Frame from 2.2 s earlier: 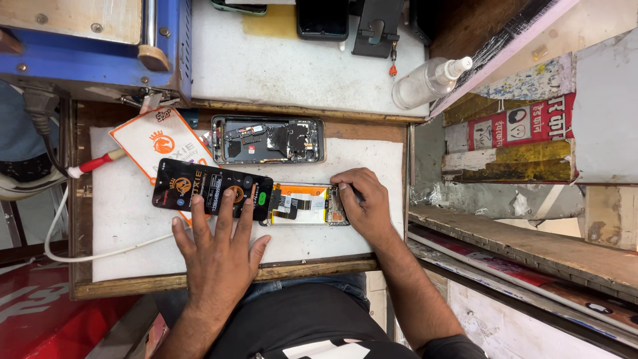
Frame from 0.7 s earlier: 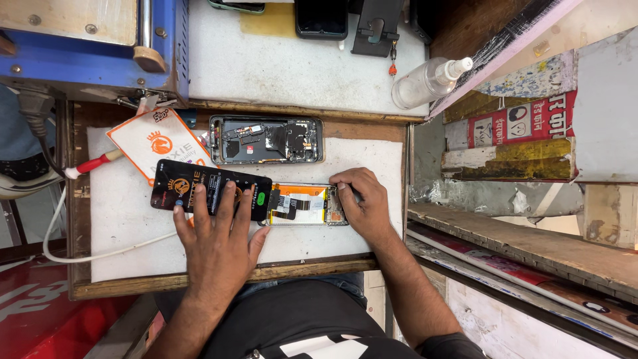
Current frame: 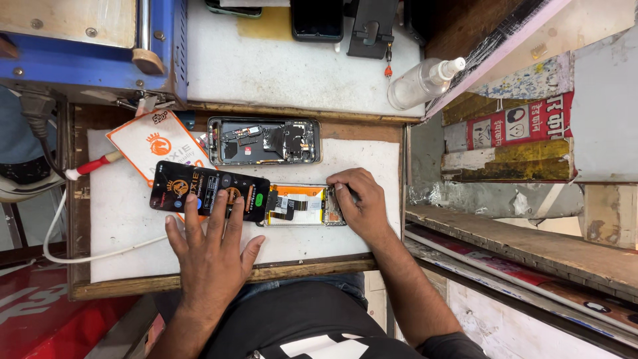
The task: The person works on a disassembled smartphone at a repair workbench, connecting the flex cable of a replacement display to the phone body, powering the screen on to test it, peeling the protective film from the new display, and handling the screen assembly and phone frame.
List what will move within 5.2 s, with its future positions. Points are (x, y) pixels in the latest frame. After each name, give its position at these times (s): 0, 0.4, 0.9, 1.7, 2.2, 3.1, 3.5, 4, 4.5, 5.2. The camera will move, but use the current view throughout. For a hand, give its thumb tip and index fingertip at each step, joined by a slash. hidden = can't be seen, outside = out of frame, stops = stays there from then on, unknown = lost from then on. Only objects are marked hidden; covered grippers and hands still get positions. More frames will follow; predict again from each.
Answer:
left hand: (263, 241)/(238, 203) (264, 245)/(243, 208) (261, 247)/(249, 215) (274, 231)/(244, 186) (205, 217)/(143, 175) (280, 241)/(256, 201) (235, 219)/(194, 182) (179, 225)/(108, 184) (242, 234)/(196, 191) (223, 211)/(187, 177)

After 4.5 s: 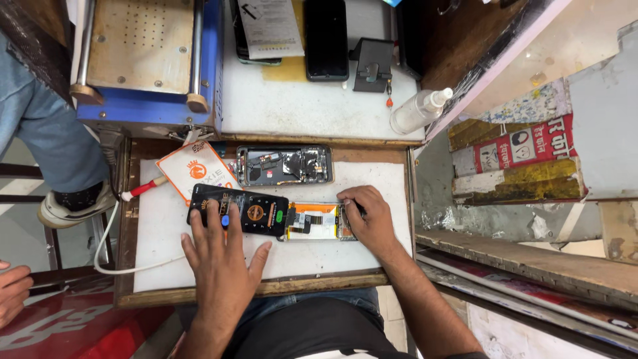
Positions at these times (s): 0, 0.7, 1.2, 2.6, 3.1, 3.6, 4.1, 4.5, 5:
left hand: (269, 247)/(231, 209) (255, 223)/(228, 194) (342, 271)/(342, 234) (336, 277)/(338, 249) (333, 273)/(334, 256) (332, 273)/(332, 258) (331, 274)/(333, 258) (287, 270)/(289, 258) (226, 285)/(191, 273)
right hand: (348, 201)/(342, 197) (358, 201)/(352, 192) (362, 226)/(356, 203) (373, 218)/(370, 194) (372, 238)/(360, 202) (380, 230)/(369, 200) (384, 225)/(377, 198) (379, 220)/(374, 196) (381, 217)/(375, 194)

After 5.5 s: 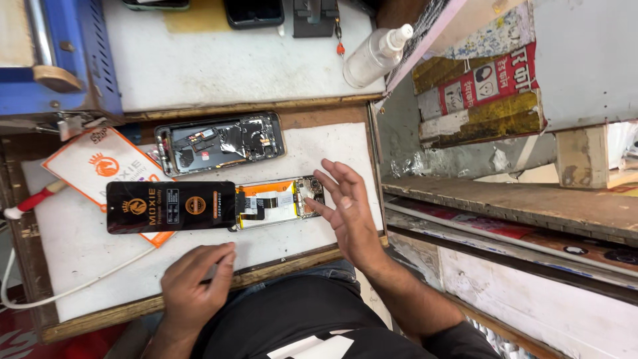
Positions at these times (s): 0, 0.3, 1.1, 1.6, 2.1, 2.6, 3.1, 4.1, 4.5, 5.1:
black Moxie replacement display: (170, 206) (170, 206) (170, 206) (170, 206) (170, 206) (170, 206) (174, 208) (173, 212) (216, 217) (260, 188)
left hand: (230, 254)/(228, 244) (243, 255)/(243, 246) (248, 253)/(248, 243) (193, 236)/(191, 224) (196, 235)/(188, 214) (195, 236)/(189, 216) (191, 240)/(180, 197) (195, 241)/(185, 190) (237, 244)/(207, 198) (238, 204)/(246, 178)
right hand: (342, 200)/(335, 164) (324, 208)/(315, 169) (328, 199)/(320, 167) (324, 203)/(317, 168) (331, 193)/(323, 163) (335, 180)/(326, 155) (329, 182)/(326, 154) (320, 188)/(308, 169) (281, 229)/(274, 175) (294, 158)/(275, 148)

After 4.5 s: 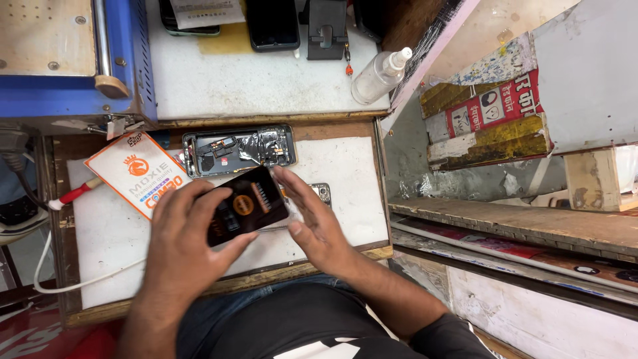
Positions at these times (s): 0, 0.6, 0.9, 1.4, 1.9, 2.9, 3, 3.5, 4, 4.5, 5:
black Moxie replacement display: (231, 210) (273, 188) (236, 125) (226, 95) (223, 90) stops
phone body with exposed battery: (293, 204) (293, 204) (293, 204) (293, 204) (293, 204) (298, 185) (303, 189) stops
left hand: (249, 238)/(224, 192) (252, 201)/(260, 179) (226, 132)/(228, 114) (230, 122)/(197, 82) (199, 161)/(157, 129) (299, 219)/(275, 192) (301, 218)/(283, 190) (285, 206)/(279, 198) (273, 213)/(268, 209) (278, 217)/(270, 203) (278, 217)/(270, 210)
right hand: (291, 223)/(286, 174) (305, 161)/(288, 153) (337, 163)/(332, 139) (297, 205)/(311, 177) (291, 195)/(300, 158) (342, 173)/(301, 155) (344, 165)/(289, 154) (344, 159)/(289, 151) (344, 161)/(287, 155) stops

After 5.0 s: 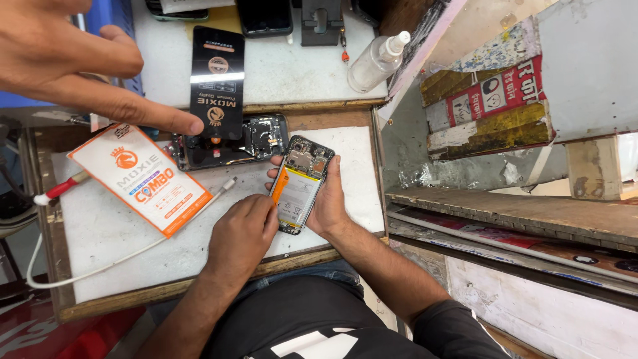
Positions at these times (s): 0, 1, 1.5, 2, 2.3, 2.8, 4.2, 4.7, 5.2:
phone body with exposed battery: (299, 185) (285, 193) (281, 194) stops
left hand: (276, 211)/(268, 204) (269, 201)/(259, 176) (283, 178)/(275, 166) (283, 178)/(274, 166) (285, 175)/(281, 162) (285, 177)/(281, 162) (283, 176)/(279, 157) (283, 176)/(279, 162) (280, 177)/(277, 165)
right hand: (342, 151)/(280, 147) (288, 174)/(291, 145) (293, 175)/(287, 146) (288, 179)/(286, 149) (289, 177)/(286, 153) (288, 175)/(286, 149) (287, 182)/(285, 142) (293, 181)/(306, 141) (288, 189)/(289, 177)

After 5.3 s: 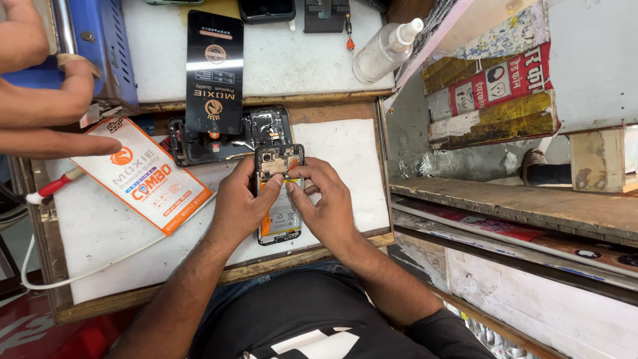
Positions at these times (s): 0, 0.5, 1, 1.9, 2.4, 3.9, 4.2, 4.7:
phone body with exposed battery: (280, 194) (280, 195) (281, 195) (304, 183) (291, 183) (294, 184) (301, 188) (304, 187)
left hand: (282, 175)/(280, 162) (282, 176)/(280, 164) (284, 179)/(279, 165) (283, 213)/(265, 172) (260, 221)/(258, 190) (218, 199)/(213, 189) (216, 211)/(211, 196) (231, 220)/(229, 203)
right hand: (292, 187)/(293, 174) (292, 185)/(297, 165) (291, 179)/(294, 157) (321, 165)/(331, 141) (327, 178)/(330, 152) (329, 165)/(318, 169) (336, 160)/(323, 165) (336, 157)/(324, 166)

